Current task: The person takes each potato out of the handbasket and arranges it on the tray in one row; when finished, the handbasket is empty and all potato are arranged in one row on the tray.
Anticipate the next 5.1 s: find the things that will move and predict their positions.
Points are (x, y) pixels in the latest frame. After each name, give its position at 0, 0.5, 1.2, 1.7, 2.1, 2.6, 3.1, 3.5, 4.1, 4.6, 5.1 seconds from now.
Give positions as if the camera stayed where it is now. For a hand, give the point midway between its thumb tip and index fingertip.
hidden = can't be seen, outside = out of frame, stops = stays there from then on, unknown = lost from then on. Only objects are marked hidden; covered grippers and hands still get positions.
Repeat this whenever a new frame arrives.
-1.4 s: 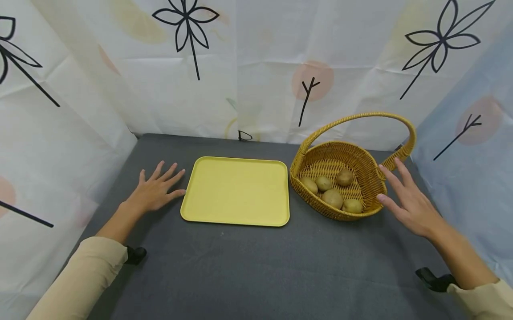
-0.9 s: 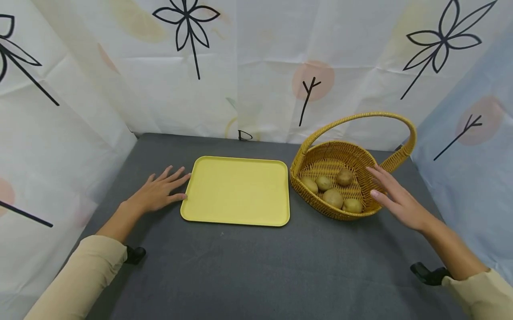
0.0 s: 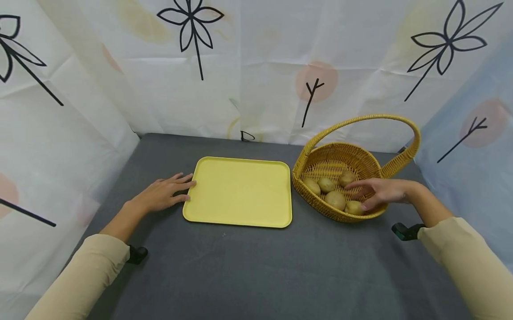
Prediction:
round yellow potato: (354, 208) (354, 208) (353, 209) (355, 206) (343, 197) (300, 195) (242, 194) (217, 202) (198, 203) (191, 205) (192, 209)
right hand: (352, 197) (353, 205) (353, 208) (354, 206) (343, 195) (301, 195) (241, 195) (214, 202) (193, 203) (193, 205) (238, 213)

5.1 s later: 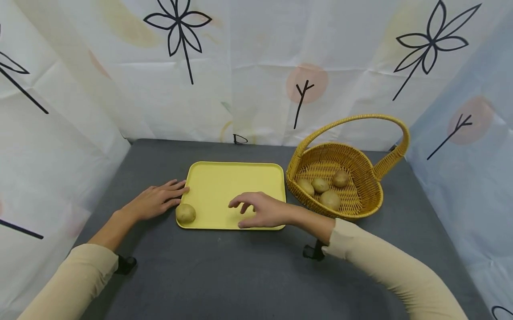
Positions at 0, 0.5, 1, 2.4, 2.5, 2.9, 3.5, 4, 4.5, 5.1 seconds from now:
darker brown potato: (340, 179) (340, 179) (340, 179) (336, 179) (335, 178) (336, 175) (286, 210) (229, 216) (208, 214) (207, 212)
right hand: (232, 217) (315, 185) (338, 168) (332, 177) (333, 176) (333, 173) (283, 211) (225, 216) (203, 214) (212, 217)

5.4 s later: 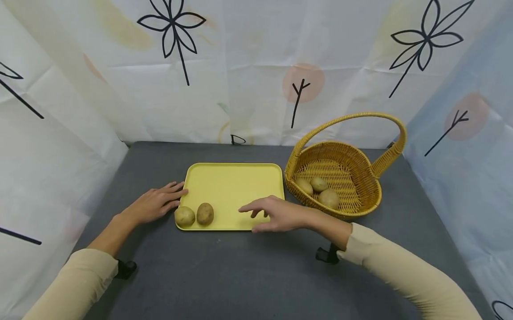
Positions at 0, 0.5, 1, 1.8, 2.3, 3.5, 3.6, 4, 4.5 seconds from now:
large tan potato: (329, 199) (329, 199) (329, 199) (329, 199) (329, 199) (328, 185) (322, 185) (281, 197) (244, 208)
right hand: (243, 222) (307, 194) (330, 184) (332, 196) (330, 198) (329, 179) (324, 180) (284, 192) (246, 206)

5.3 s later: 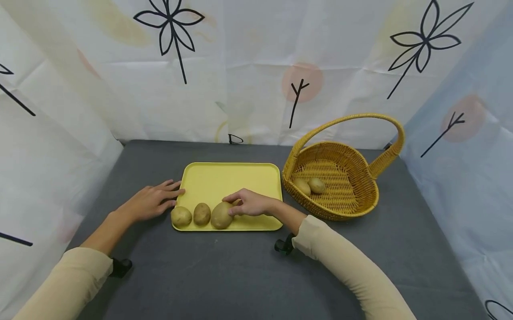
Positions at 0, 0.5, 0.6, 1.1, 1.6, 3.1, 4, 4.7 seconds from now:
small pale potato: (317, 185) (317, 185) (317, 185) (317, 185) (317, 185) (322, 184) (261, 207) (243, 216)
right hand: (223, 207) (245, 208) (258, 210) (308, 179) (316, 172) (318, 184) (257, 209) (238, 214)

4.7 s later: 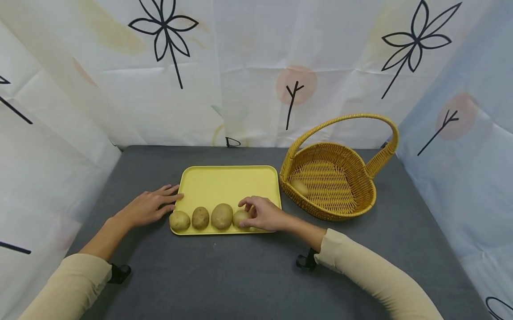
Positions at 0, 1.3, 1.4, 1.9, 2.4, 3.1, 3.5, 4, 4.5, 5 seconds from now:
oval yellow potato: (300, 188) (300, 188) (300, 188) (300, 188) (298, 188) (300, 183) (299, 185) (277, 210) (265, 221) (263, 219)
right hand: (237, 217) (301, 181) (302, 183) (299, 186) (297, 189) (298, 183) (296, 188) (274, 215) (261, 225) (260, 219)

